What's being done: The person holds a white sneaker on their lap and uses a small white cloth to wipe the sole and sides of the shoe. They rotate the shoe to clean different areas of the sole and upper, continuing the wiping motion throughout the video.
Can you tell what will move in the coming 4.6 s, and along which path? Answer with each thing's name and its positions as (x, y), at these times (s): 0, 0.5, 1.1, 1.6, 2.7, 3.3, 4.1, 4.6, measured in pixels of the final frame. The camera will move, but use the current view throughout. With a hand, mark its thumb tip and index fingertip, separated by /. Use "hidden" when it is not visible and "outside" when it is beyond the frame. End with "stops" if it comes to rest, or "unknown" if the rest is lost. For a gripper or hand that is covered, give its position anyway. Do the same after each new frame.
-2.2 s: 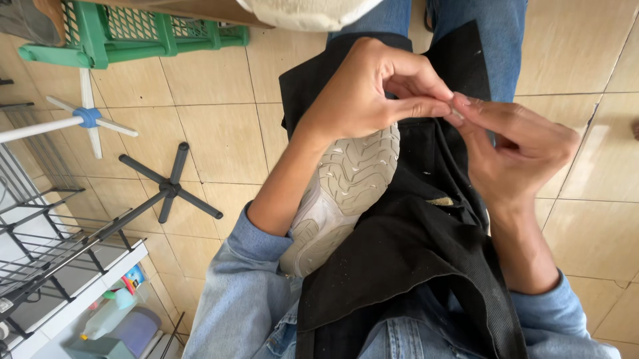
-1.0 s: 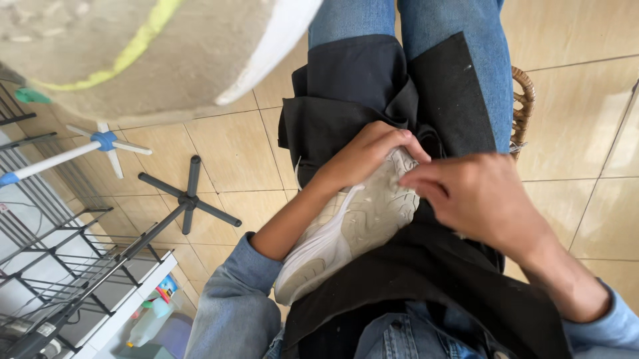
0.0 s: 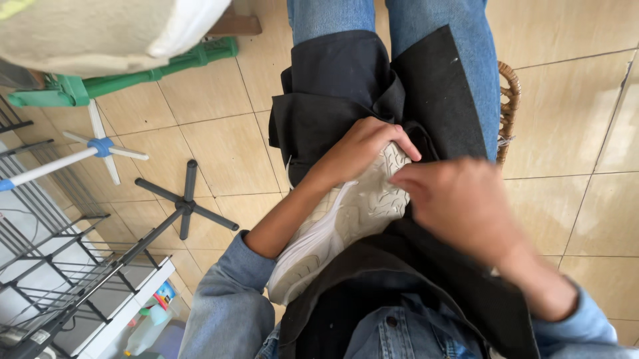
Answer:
small white cloth wad: (390, 182) (409, 150) (414, 141) (402, 146) (380, 186) (379, 178) (379, 175) (390, 196)
left hand: (404, 136)/(426, 160) (405, 159)/(410, 143) (412, 169)/(413, 144) (391, 157)/(401, 144) (404, 133)/(408, 179) (407, 137)/(419, 175) stops
right hand: (407, 187)/(403, 186) (419, 151)/(414, 150) (419, 146)/(415, 150) (429, 144)/(417, 154) (405, 187)/(385, 189) (408, 182)/(393, 185) (399, 185)/(389, 185) (422, 204)/(403, 202)

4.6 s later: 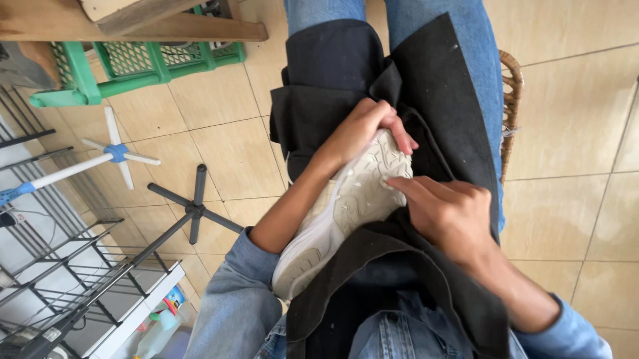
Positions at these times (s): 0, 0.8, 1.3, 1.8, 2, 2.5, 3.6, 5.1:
white sneaker: (342, 209) (353, 213) (355, 212) (361, 213) (360, 212) (353, 214) outside (326, 316)
small white cloth wad: (385, 182) (418, 191) (425, 190) (432, 190) (425, 184) (427, 184) (413, 312) (380, 299)
left hand: (400, 118)/(417, 156) (413, 157)/(440, 178) (421, 149)/(450, 173) (410, 159)/(449, 169) (406, 155)/(444, 166) (410, 154)/(444, 166) (348, 350)/(393, 320) (375, 265)/(402, 289)
right hand: (418, 189)/(399, 187) (443, 196)/(429, 198) (443, 205)/(433, 207) (444, 198)/(439, 195) (441, 193)/(432, 191) (444, 196)/(433, 193) (421, 324)/(419, 315) (420, 318)/(383, 310)

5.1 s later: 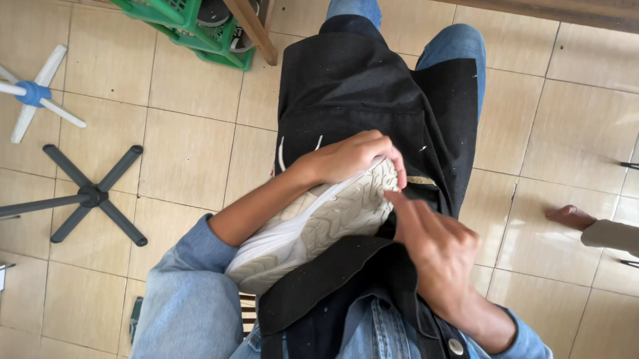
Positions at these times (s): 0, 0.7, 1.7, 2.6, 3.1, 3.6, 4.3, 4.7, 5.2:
white sneaker: (315, 221) (322, 218) (326, 220) (330, 217) (323, 226) (332, 216) stops
small white cloth wad: (386, 194) (428, 172) (398, 199) (401, 194) (400, 198) (399, 201) (435, 192) (398, 196) (410, 195)
left hand: (394, 156)/(402, 198) (409, 149)/(419, 153) (420, 158)/(415, 205) (402, 158)/(415, 194) (403, 159)/(410, 200) (406, 157)/(417, 196) (413, 151)/(424, 194) (407, 150)/(415, 192) (409, 147)/(418, 191)
right hand: (417, 217)/(388, 202) (452, 179)/(439, 176) (424, 207)/(405, 205) (428, 203)/(415, 199) (421, 223)/(406, 210) (420, 207)/(411, 205) (456, 201)/(447, 198) (424, 200)/(403, 203) (447, 200)/(418, 194)

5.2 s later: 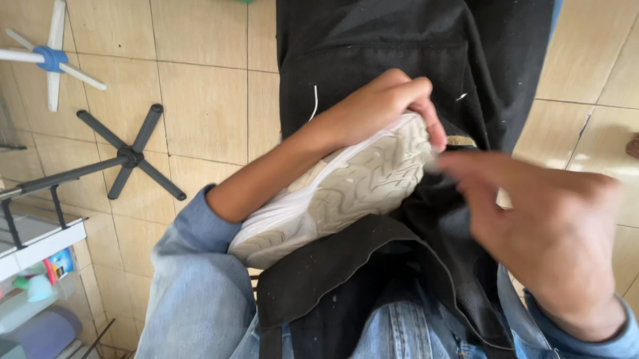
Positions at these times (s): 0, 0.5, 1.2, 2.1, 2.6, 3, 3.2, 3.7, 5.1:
white sneaker: (334, 191) (333, 193) (327, 187) (325, 195) (324, 193) (320, 192) (319, 187) (226, 4) (358, 102)
small white cloth wad: (430, 162) (426, 157) (421, 151) (419, 158) (404, 162) (397, 153) (541, 99) (545, 78) (462, 122)
left hand: (430, 94)/(443, 153) (422, 103)/(435, 158) (414, 89)/(433, 146) (425, 98)/(438, 153) (421, 98)/(436, 151) (411, 97)/(429, 151) (403, 177)/(401, 106) unknown
right hand: (482, 166)/(441, 161) (458, 191)/(426, 181) (477, 185)/(443, 181) (466, 161)/(425, 166) (440, 168)/(410, 168) (418, 162)/(409, 160) (572, 112)/(570, 109) (563, 103)/(567, 96) (508, 139)/(508, 121)

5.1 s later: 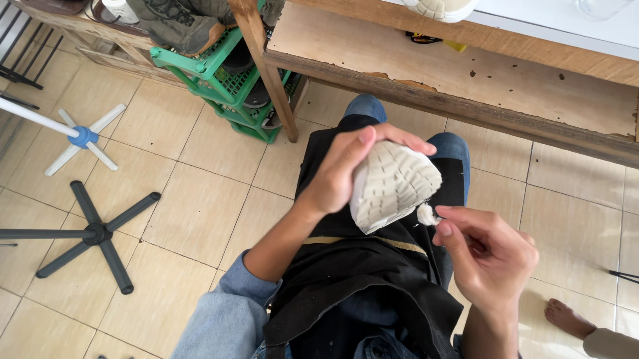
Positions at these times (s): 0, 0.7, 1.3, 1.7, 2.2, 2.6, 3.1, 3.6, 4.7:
white sneaker: (394, 184) (408, 218) (402, 211) (358, 172) (339, 164) (334, 159) (333, 159) (337, 157) (394, 315)
small white cloth wad: (426, 214) (427, 232) (427, 229) (469, 215) (461, 217) (458, 220) (455, 222) (453, 218) (432, 286)
left hand: (374, 137)/(422, 157) (418, 194)/(450, 205) (376, 183)/(437, 196) (310, 112)/(361, 129) (292, 105)/(332, 115) (285, 102)/(322, 110) (288, 137)/(321, 105) (295, 145)/(328, 106) (419, 290)/(431, 275)
right hand: (446, 223)/(445, 217) (453, 242)/(449, 243) (449, 234)/(444, 240) (481, 225)/(486, 227) (472, 224)/(476, 227) (470, 225)/(474, 229) (465, 227)/(469, 230) (467, 225)/(467, 229) (448, 288)/(453, 287)

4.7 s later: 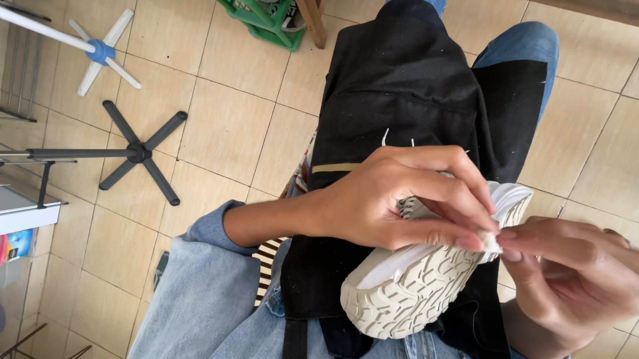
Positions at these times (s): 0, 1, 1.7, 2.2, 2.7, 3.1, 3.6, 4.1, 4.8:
white sneaker: (429, 271) (429, 271) (429, 271) (429, 271) (429, 271) (429, 271) (435, 258) (437, 260) (438, 252)
small white cloth wad: (489, 242) (488, 223) (499, 199) (511, 195) (512, 220) (479, 283) (452, 334) (423, 298) (436, 291)
left hand: (474, 254)/(496, 236) (484, 240)/(497, 216) (480, 205)/(494, 182) (480, 215)/(499, 188) (475, 241)/(494, 216) (474, 252)/(484, 236) (329, 350)/(497, 260) outside/(488, 260) (362, 350)/(488, 225)
right hand: (508, 240)/(516, 240) (495, 231)/(506, 222) (524, 211)/(532, 214) (532, 193)/(532, 211) (493, 231)/(515, 224) (530, 232)/(528, 263) (480, 347)/(487, 297) (465, 313)/(418, 298) (481, 293)/(440, 282)

